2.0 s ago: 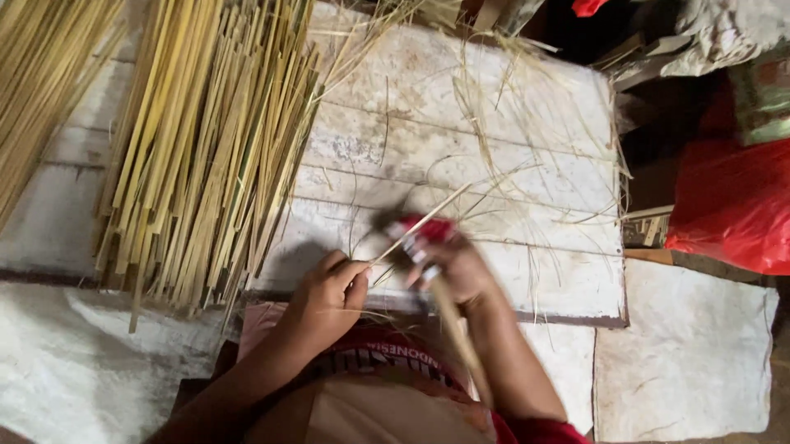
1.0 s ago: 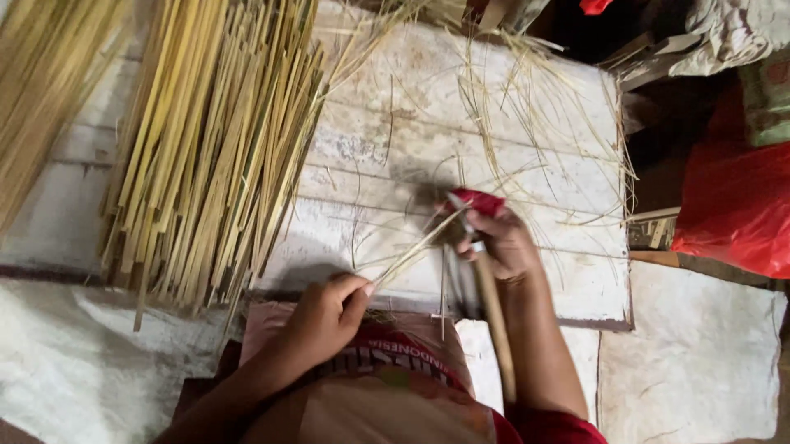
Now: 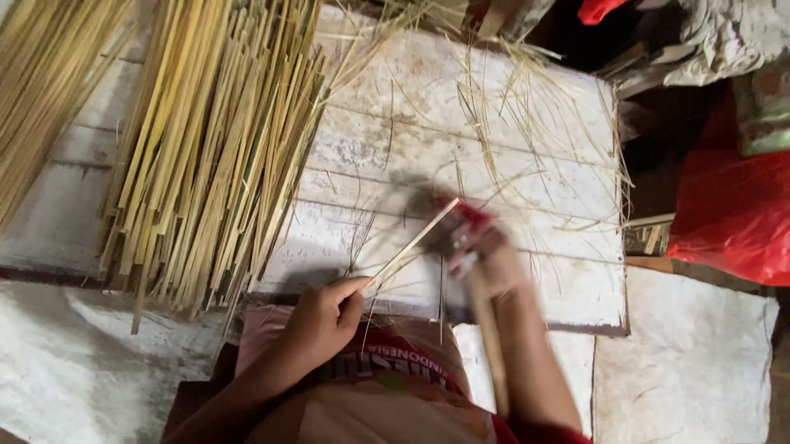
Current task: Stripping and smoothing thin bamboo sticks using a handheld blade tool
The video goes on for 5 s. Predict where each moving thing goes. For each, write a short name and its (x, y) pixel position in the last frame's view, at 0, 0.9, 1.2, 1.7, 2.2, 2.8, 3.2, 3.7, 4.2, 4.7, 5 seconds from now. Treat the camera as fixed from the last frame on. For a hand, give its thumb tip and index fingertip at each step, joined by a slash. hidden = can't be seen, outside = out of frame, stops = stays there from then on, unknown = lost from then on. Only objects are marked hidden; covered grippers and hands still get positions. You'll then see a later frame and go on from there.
knife with long wooden handle: (483, 302) (515, 280) (474, 304) (493, 290) (483, 301) (485, 302) (477, 302) (426, 325) (423, 322) (522, 292) (457, 308)
thin bamboo stick: (402, 253) (405, 256) (404, 261) (407, 262) (405, 263) (408, 255) (402, 243) (402, 252) (396, 250) (390, 250) (384, 250)
left hand: (361, 295)/(372, 277) (363, 296)/(377, 291) (365, 295)/(381, 294) (369, 299)/(379, 299) (370, 298)/(373, 292) (368, 285)/(369, 285) (364, 272)/(364, 273) (374, 278)/(371, 277) (369, 276)/(365, 274) (362, 279)/(358, 277) (359, 265)/(358, 270)
right hand: (465, 239)/(458, 225) (503, 190)/(491, 172) (447, 225)/(435, 233) (474, 211)/(467, 202) (461, 229)/(451, 216) (465, 229)/(452, 213) (448, 231)/(436, 225) (398, 275)/(388, 263) (392, 273)/(381, 259) (518, 203)/(509, 183) (425, 240)/(413, 224)

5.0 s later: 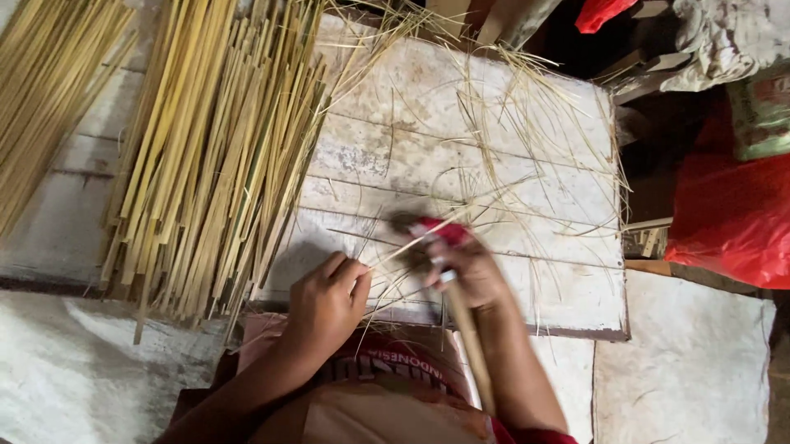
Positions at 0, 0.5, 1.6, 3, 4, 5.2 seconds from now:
knife with long wooden handle: (462, 313) (461, 312) (455, 327) (488, 302) (277, 217) (478, 314)
thin bamboo stick: (389, 257) (365, 270) (307, 326) (264, 329) (67, 186) (88, 154)
left hand: (364, 271)/(362, 277) (363, 274)/(352, 290) (376, 282)/(372, 282) (362, 275)/(357, 289) (36, 181)/(33, 188) (315, 184)/(314, 178)
right hand: (428, 246)/(417, 230) (432, 249)/(422, 230) (420, 253)/(411, 248) (474, 228)/(464, 211) (154, 125)/(134, 105) (460, 244)/(450, 226)

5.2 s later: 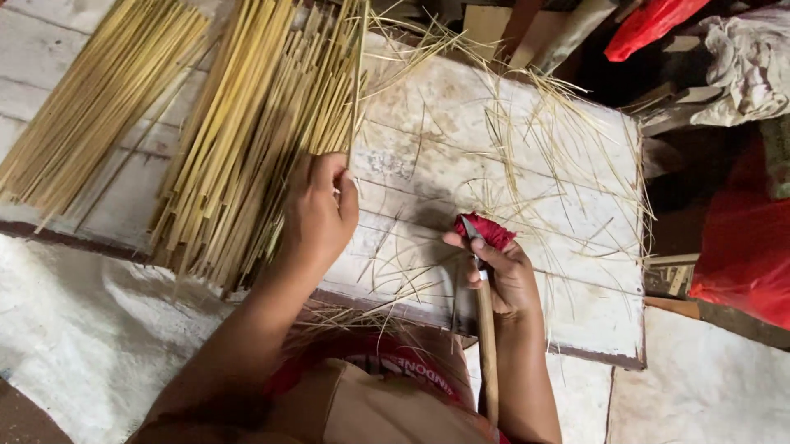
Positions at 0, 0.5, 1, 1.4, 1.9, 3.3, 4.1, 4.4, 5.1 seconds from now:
knife with long wooden handle: (486, 314) (508, 313) (542, 293) (475, 319) (468, 319) (450, 332) (519, 300) (501, 295) (516, 292)
thin bamboo stick: (357, 92) (459, 240) (432, 251) (426, 248) (428, 245) (421, 251) (428, 237) (429, 241) (423, 244)
left hand: (345, 175)/(344, 169) (407, 278)/(410, 264) (369, 290)/(370, 288) (373, 281)/(378, 276) (376, 283)/(378, 279) (372, 292)/(384, 286) (374, 285)/(380, 277) (374, 286)/(380, 278) (358, 285)/(364, 277)
right hand: (474, 246)/(466, 228) (501, 232)/(494, 214) (540, 206)/(533, 195) (445, 248)/(438, 244) (443, 247)/(423, 240) (421, 268)/(410, 256) (519, 192)/(503, 186) (475, 222)/(470, 212) (500, 206)/(493, 196)

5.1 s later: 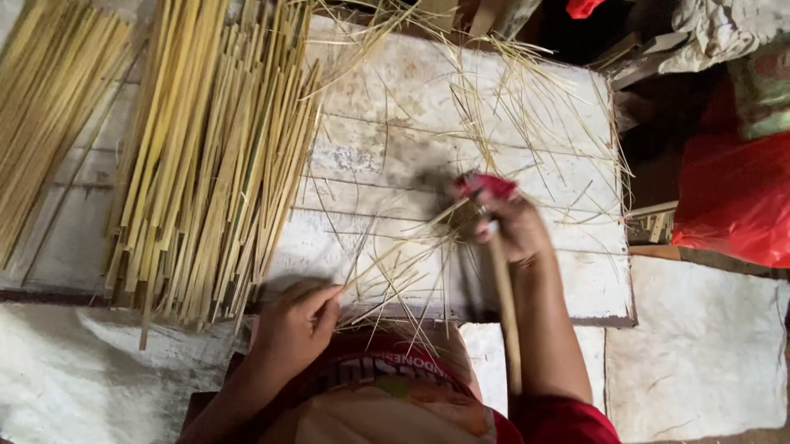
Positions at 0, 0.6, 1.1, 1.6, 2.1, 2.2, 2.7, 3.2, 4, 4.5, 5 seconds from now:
knife with long wooden handle: (502, 280) (475, 304) (479, 309) (468, 310) (430, 316) (461, 300) (444, 316) (472, 291) (439, 308) (427, 318) (414, 319)
thin bamboo stick: (401, 243) (342, 240) (398, 239) (405, 239) (397, 233) (397, 236) (401, 242) (398, 245) (379, 245) (362, 255) (317, 283)
left hand: (339, 296)/(343, 286) (423, 228)/(422, 224) (385, 254)/(389, 248) (378, 270)/(381, 265) (367, 263)/(373, 262) (364, 269)/(370, 271) (368, 270)/(380, 264) (364, 289)/(373, 289) (354, 274)/(356, 269) (348, 266)/(350, 270) (345, 261)/(350, 266)
right hand: (476, 193)/(468, 183) (460, 230)/(450, 221) (460, 225)/(454, 222) (437, 224)/(430, 222) (393, 258)/(384, 247) (425, 223)/(411, 220) (400, 252)/(396, 248) (438, 221)/(424, 211) (396, 245)/(387, 241) (385, 259)/(371, 240) (373, 264)/(361, 251)

